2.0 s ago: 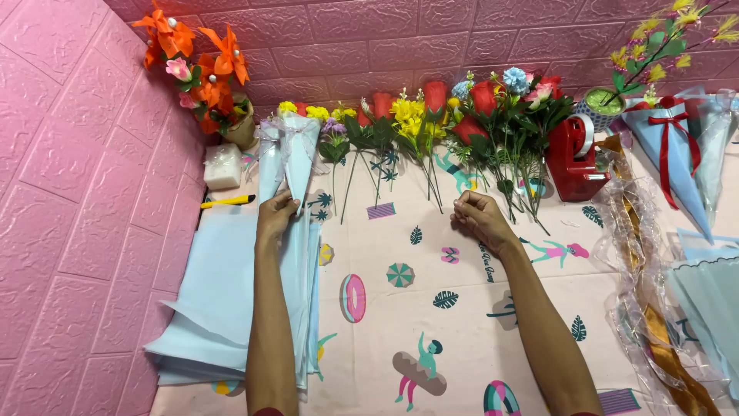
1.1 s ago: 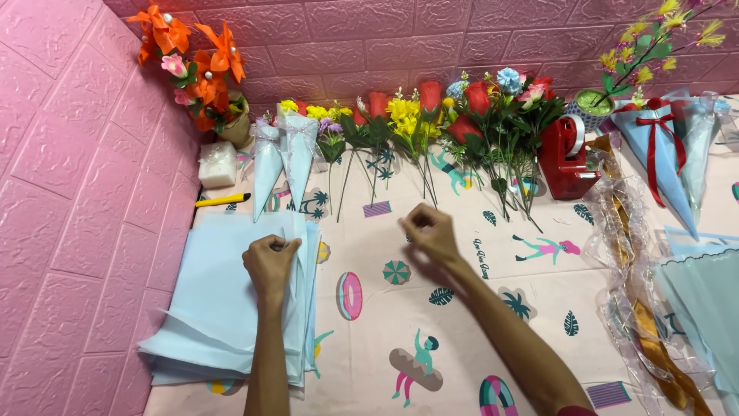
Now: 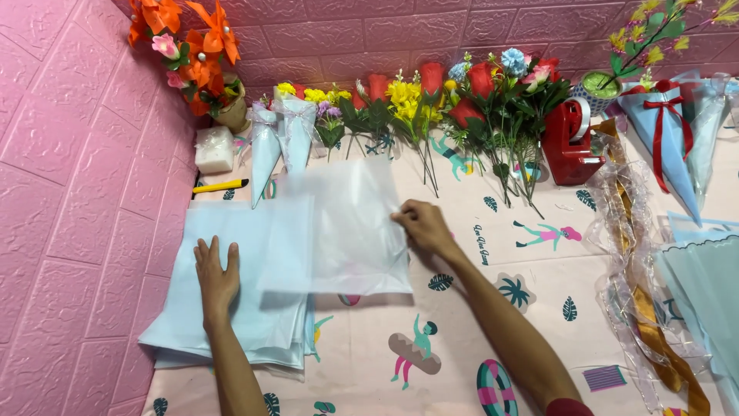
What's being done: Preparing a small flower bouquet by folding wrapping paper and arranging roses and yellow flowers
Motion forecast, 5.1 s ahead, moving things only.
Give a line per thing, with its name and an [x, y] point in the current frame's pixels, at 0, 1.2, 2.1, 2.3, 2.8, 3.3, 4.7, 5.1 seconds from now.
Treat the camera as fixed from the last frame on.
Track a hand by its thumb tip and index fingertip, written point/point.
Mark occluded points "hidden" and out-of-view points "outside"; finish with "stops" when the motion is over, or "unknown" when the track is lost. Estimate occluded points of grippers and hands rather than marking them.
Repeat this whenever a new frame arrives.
translucent white wrapping sheet: [341, 229] [397, 190] [412, 198] stops
left hand: [232, 242]/[215, 238] [416, 238]/[409, 213] [380, 226]/[378, 228] [378, 222]/[375, 220] [378, 228]/[378, 209] [378, 234]/[375, 208] [396, 229]/[391, 207] [396, 229]/[391, 206]
right hand: [391, 219]/[397, 219] [499, 184]/[493, 195] [456, 218]/[457, 222] [465, 211]/[458, 222] [452, 223]/[449, 212] [379, 246]/[374, 219] [413, 234]/[399, 217] [421, 232]/[409, 211]

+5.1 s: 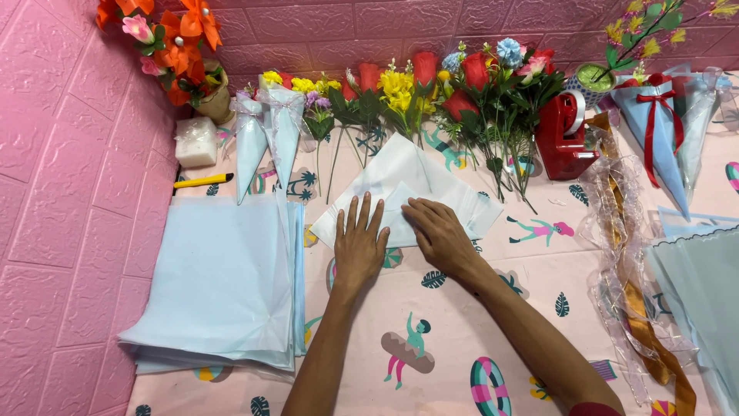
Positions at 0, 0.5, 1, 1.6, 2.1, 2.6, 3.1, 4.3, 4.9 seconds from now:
translucent white wrapping sheet: [404, 196] [405, 195] [408, 199] [402, 199] [402, 200] [403, 208] [403, 209] [411, 222] [413, 227]
left hand: [389, 226]/[384, 202] [387, 224]/[383, 202] [385, 219]/[399, 191] [374, 213]/[365, 189] [364, 213]/[361, 190] [370, 226]/[357, 196] [359, 210]/[359, 197] [403, 250]/[393, 206] [389, 229]/[387, 212]
right hand: [415, 228]/[402, 207] [415, 226]/[404, 211] [396, 233]/[388, 214] [417, 215]/[430, 182] [458, 200]/[452, 178] [442, 226]/[456, 178] [453, 211]/[456, 192] [397, 244]/[408, 206] [398, 248]/[410, 209]

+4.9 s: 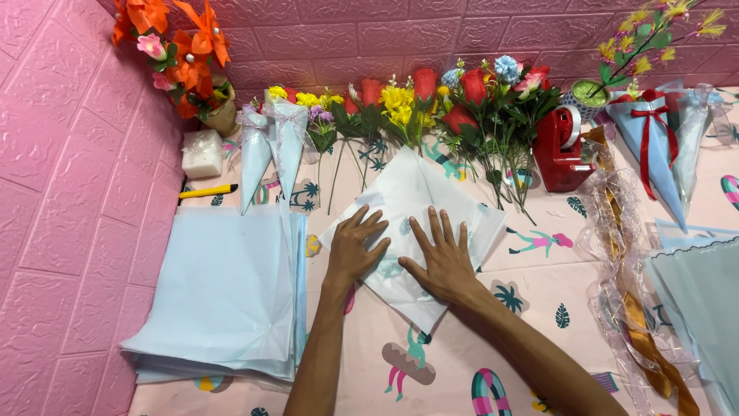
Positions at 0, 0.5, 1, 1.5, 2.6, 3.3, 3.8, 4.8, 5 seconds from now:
red rose with leafy stem: [369, 124] [369, 124] [368, 122] [363, 133] [430, 183] [402, 196] stops
left hand: [389, 239]/[388, 223] [367, 190]/[362, 182] [361, 170]/[361, 169] [355, 186]/[362, 187] [406, 233]/[401, 223] [399, 225]/[392, 209] [399, 228]/[392, 213] [400, 214]/[405, 203] [401, 221]/[393, 211]
right hand: [398, 257]/[410, 219] [398, 256]/[407, 220] [400, 255]/[408, 220] [396, 252]/[406, 217] [420, 233]/[411, 211] [408, 247]/[398, 224] [404, 261]/[394, 226] [404, 270]/[396, 249] [406, 270]/[397, 250]

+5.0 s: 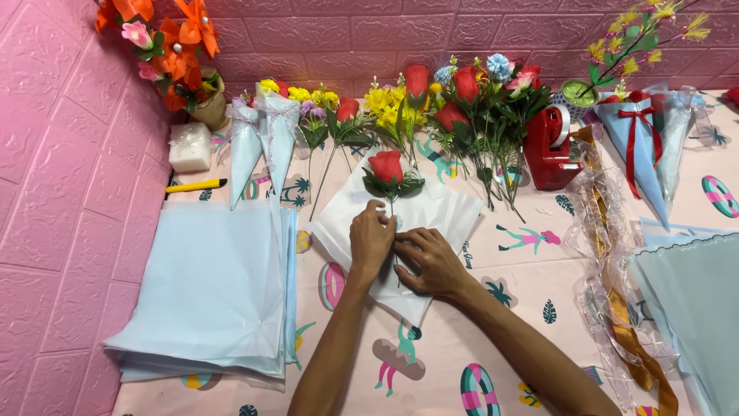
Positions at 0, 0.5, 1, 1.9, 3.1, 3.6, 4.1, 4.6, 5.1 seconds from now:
red rose with leafy stem: [390, 194] [372, 185] [369, 185] [372, 182] [381, 176] [391, 176] [384, 171] [388, 169] [369, 169]
yellow flower sprig with green leaves: [388, 120] [388, 120] [388, 120] [401, 124] [397, 158] [408, 159] [402, 147] [406, 156] [384, 154]
left hand: [392, 217]/[384, 208] [379, 207]/[380, 203] [378, 208]/[375, 193] [381, 208]/[378, 192] [366, 200]/[361, 190] [323, 178]/[322, 180] [357, 180]/[358, 179] [396, 204]/[397, 196] [386, 206]/[389, 199]
right hand: [397, 267]/[388, 246] [396, 259]/[393, 236] [410, 195]/[412, 188] [420, 181]/[422, 179] [391, 222]/[392, 217] [399, 221]/[401, 216] [400, 217]/[401, 209] [391, 222]/[391, 219] [383, 227]/[384, 227]

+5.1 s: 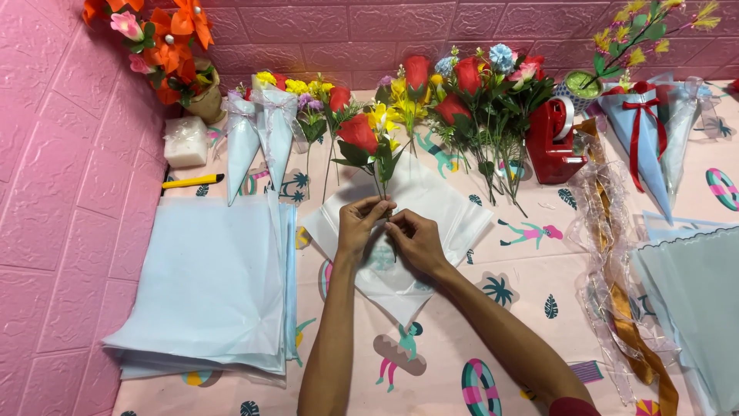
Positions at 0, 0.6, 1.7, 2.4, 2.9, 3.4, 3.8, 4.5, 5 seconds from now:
red rose with leafy stem: [369, 165] [376, 163] [359, 169] [363, 171] [363, 172] [366, 170] [359, 168] [351, 165] [407, 145]
yellow flower sprig with green leaves: [385, 150] [395, 145] [371, 149] [376, 151] [378, 153] [381, 153] [373, 148] [360, 143] [426, 124]
yellow flower sprig: [406, 107] [406, 107] [406, 107] [406, 107] [410, 113] [423, 103] [405, 144] [400, 171] [398, 180]
left hand: [387, 203]/[390, 196] [392, 208]/[396, 204] [384, 208]/[389, 209] [384, 210]/[390, 211] [385, 211]/[391, 212] [386, 211]/[392, 212] [386, 210]/[391, 209] [382, 201]/[387, 202] [392, 202]/[387, 192]
right hand: [384, 225]/[385, 225] [387, 222]/[385, 226] [411, 156]/[416, 156] [438, 158]/[443, 155] [423, 151]/[421, 153] [440, 142]/[436, 140] [409, 190]/[406, 187] [380, 219]/[382, 217] [407, 211]/[406, 214]

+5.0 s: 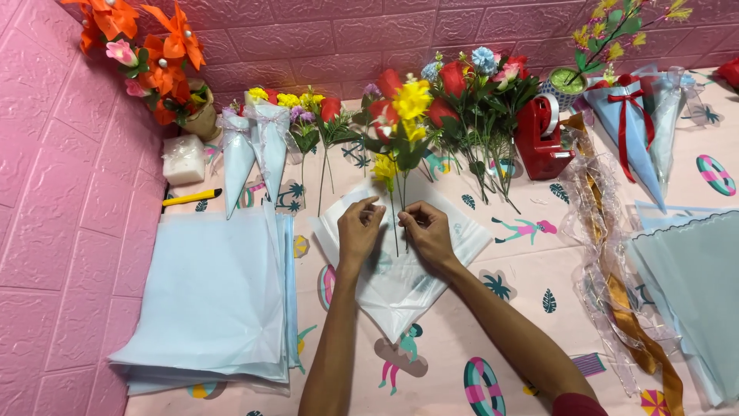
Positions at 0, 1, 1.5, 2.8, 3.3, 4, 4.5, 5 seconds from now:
red rose with leafy stem: [393, 150] [382, 160] [373, 160] [374, 166] [367, 168] [375, 163] [376, 166] [383, 166]
yellow flower sprig with green leaves: [410, 129] [390, 142] [382, 143] [391, 144] [387, 141] [401, 140] [399, 137] [406, 140]
yellow flower sprig: [388, 185] [366, 166] [358, 163] [362, 167] [355, 167] [362, 161] [361, 164] [366, 160]
right hand: [397, 214]/[396, 218] [382, 223]/[384, 225] [379, 228]/[380, 227] [383, 231]/[384, 234] [385, 226]/[384, 228] [385, 227]/[383, 230] [391, 220]/[390, 223] [380, 229]/[380, 230]

